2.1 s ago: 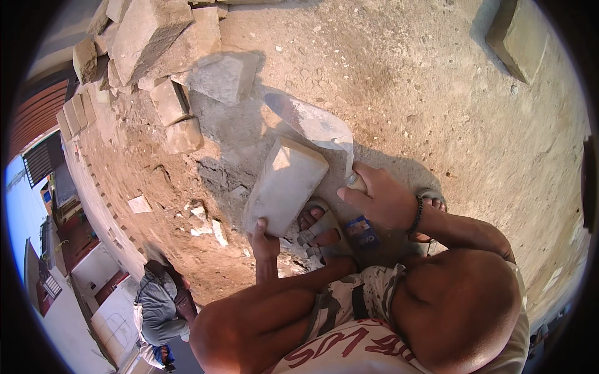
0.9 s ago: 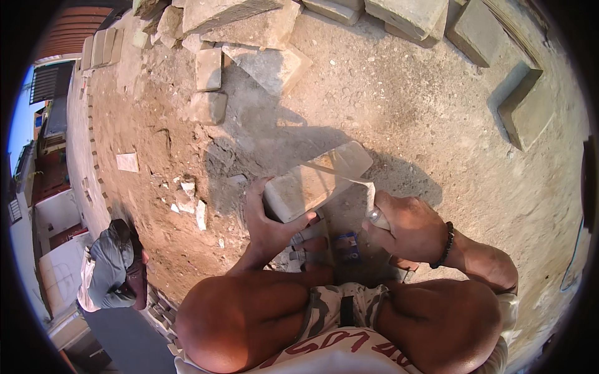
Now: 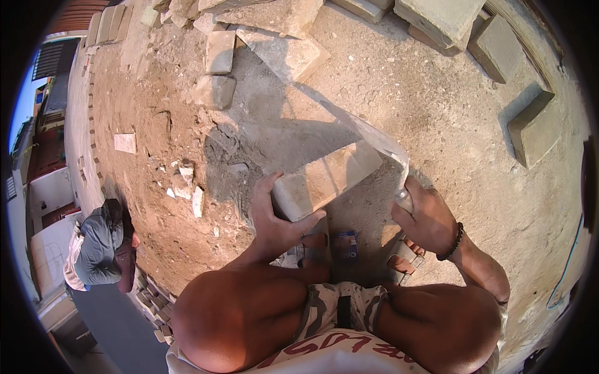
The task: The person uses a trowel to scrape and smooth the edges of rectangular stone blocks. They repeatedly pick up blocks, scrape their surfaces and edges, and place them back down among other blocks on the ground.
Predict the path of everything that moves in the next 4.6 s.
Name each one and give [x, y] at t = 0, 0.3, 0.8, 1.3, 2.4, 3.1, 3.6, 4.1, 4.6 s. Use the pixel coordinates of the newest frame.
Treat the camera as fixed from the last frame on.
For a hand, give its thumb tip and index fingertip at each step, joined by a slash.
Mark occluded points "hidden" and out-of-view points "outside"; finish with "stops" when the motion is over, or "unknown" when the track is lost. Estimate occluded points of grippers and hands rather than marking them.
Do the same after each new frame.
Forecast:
metal trowel with wooden handle: [374, 138] [360, 149] [346, 144] [347, 166] [386, 176] [444, 159] [444, 205] [466, 202] [448, 177]
smooth gray rectangular stone block: [326, 180] [320, 173] [315, 173] [319, 160] [370, 209] [358, 165] [527, 150] [551, 135] [551, 135]
left hand: [318, 214]/[280, 175] [318, 199]/[277, 170] [319, 196]/[278, 166] [315, 179]/[271, 148] [340, 230]/[349, 196] [352, 189]/[333, 157] [532, 147]/[513, 117] [517, 137]/[502, 125] [265, 118]/[250, 93]
right hand: [392, 214]/[399, 195] [389, 212]/[396, 192] [383, 220]/[388, 192] [371, 216]/[380, 195] [411, 213]/[413, 203] [437, 212]/[440, 213] [427, 244]/[426, 235] [442, 240]/[444, 240] [434, 225]/[439, 221]

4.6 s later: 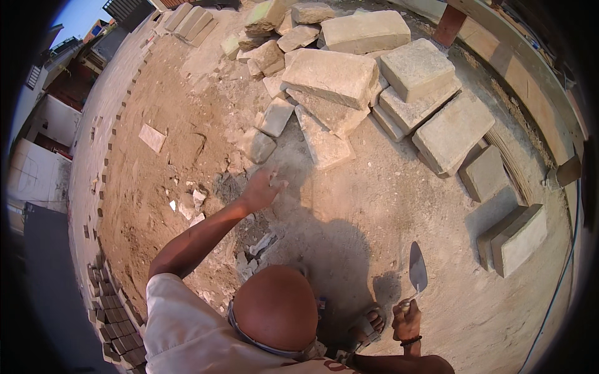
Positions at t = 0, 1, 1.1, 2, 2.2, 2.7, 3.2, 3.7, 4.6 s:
metal trowel with wooden handle: [417, 271] [394, 278] [390, 275] [321, 237] [341, 241] [336, 219] [337, 224] [295, 240] [295, 242]
dirt-stained rectangular stone block: [331, 77] [305, 169] [298, 194] [305, 228] [306, 227] [303, 227] [304, 227] [292, 231] [281, 237]
left hand: [291, 186]/[286, 161] [265, 188]/[298, 142] [261, 209]/[291, 165] [289, 257]/[275, 200] [293, 248]/[271, 198] [291, 243]/[264, 198] [291, 243]/[263, 201] [271, 251]/[248, 213] [259, 259]/[235, 223]
right hand: [397, 307]/[402, 306] [373, 322]/[378, 316] [374, 317]/[380, 311] [326, 292]/[329, 277] [332, 279]/[336, 270] [322, 276]/[324, 260] [333, 262]/[336, 252] [324, 277]/[329, 267] [317, 268]/[321, 256]

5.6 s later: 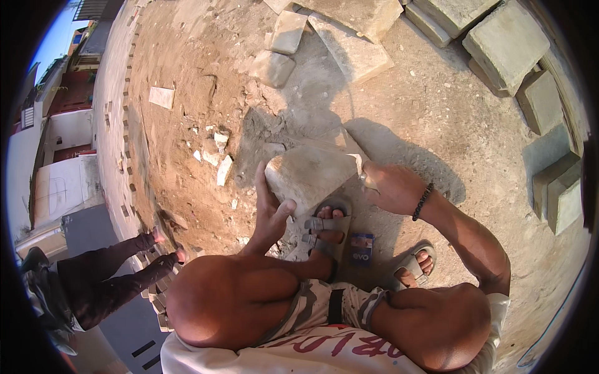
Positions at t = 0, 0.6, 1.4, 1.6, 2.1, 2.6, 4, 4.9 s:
metal trowel with wooden handle: [342, 155] [346, 149] [335, 145] [338, 145] [375, 157] [355, 158] [372, 140] [358, 166]
left hand: [294, 202]/[262, 163] [296, 202]/[261, 165] [298, 198]/[262, 162] [299, 199]/[265, 161] [308, 196]/[272, 162] [305, 199]/[269, 164] [305, 212]/[267, 169] [309, 206]/[283, 184]
right hand: [369, 182]/[372, 166] [380, 185]/[383, 169] [365, 189]/[368, 171] [367, 187]/[370, 169] [388, 213]/[391, 197] [380, 214]/[383, 196] [392, 184]/[397, 175] [376, 218]/[384, 207]

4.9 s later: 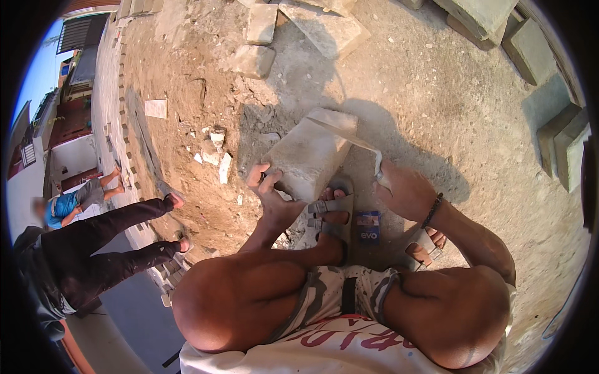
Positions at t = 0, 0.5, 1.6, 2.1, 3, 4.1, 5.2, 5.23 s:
metal trowel with wooden handle: [354, 140] [370, 128] [325, 118] [306, 165] [350, 103] [322, 124] [299, 117] [302, 121]
dirt-stained rectangular stone block: [311, 154] [310, 154] [296, 134] [307, 127] [293, 136] [285, 158] [284, 166] [285, 165]
left hand: [311, 188]/[277, 167] [308, 187]/[279, 169] [295, 170]/[255, 152] [310, 166]/[265, 140] [295, 170]/[257, 151] [280, 190]/[256, 173] [282, 194]/[258, 179] [282, 193]/[258, 178]
right hand: [379, 191]/[386, 180] [402, 178]/[410, 166] [358, 166]/[366, 155] [350, 197]/[358, 183] [368, 149]/[375, 138] [340, 164]/[346, 154] [326, 160]/[333, 152] [329, 160]/[336, 152]

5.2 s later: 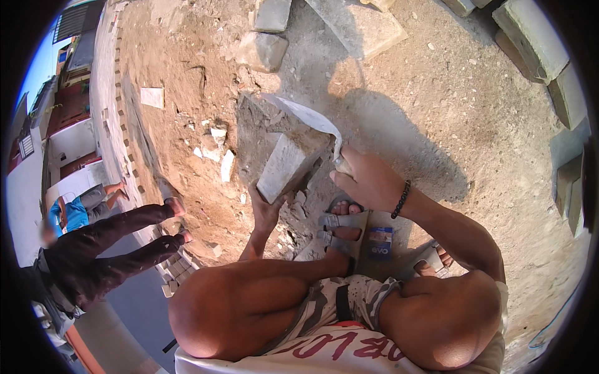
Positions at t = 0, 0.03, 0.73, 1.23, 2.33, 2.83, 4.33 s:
metal trowel with wooden handle: [314, 119] [317, 124] [355, 129] [339, 104] [360, 110] [350, 122] [397, 109]
dirt-stained rectangular stone block: [290, 165] [291, 165] [290, 147] [286, 127] [294, 115] [328, 125] [333, 132]
left hand: [287, 197]/[262, 179] [288, 196]/[262, 178] [276, 185]/[245, 165] [247, 129]/[250, 126] [286, 142]/[295, 91] [329, 157]/[280, 119] [330, 169]/[280, 134]
right hand: [342, 172]/[350, 162] [345, 172]/[352, 161] [365, 172]/[372, 159] [360, 159]/[367, 147] [374, 166]/[379, 159] [384, 181]/[390, 163] [403, 177]/[411, 165]

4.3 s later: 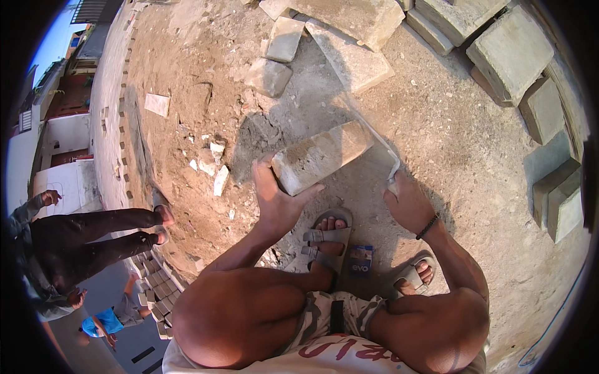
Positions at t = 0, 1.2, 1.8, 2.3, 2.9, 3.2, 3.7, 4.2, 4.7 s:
metal trowel with wooden handle: [378, 138] [380, 144] [363, 177] [375, 118] [390, 97] [455, 84] [435, 138] [338, 198] [357, 177]
dirt-stained rectangular stone block: [322, 156] [345, 147] [357, 140] [361, 149] [363, 147] [352, 149] [348, 143] [334, 144] [336, 137]
left hand: [317, 188]/[276, 154] [345, 176]/[311, 137] [355, 178]/[331, 138] [353, 175]/[334, 133] [354, 179]/[339, 138] [333, 184]/[319, 133] [359, 150]/[367, 125] [330, 109]/[350, 111] [327, 107]/[349, 107]
right hand: [381, 198]/[389, 188] [401, 215]/[410, 191] [415, 204]/[423, 188] [414, 186]/[423, 171] [425, 172]/[434, 157] [465, 155]/[477, 144] [431, 209]/[443, 198] [374, 222]/[376, 204] [386, 207]/[392, 192]

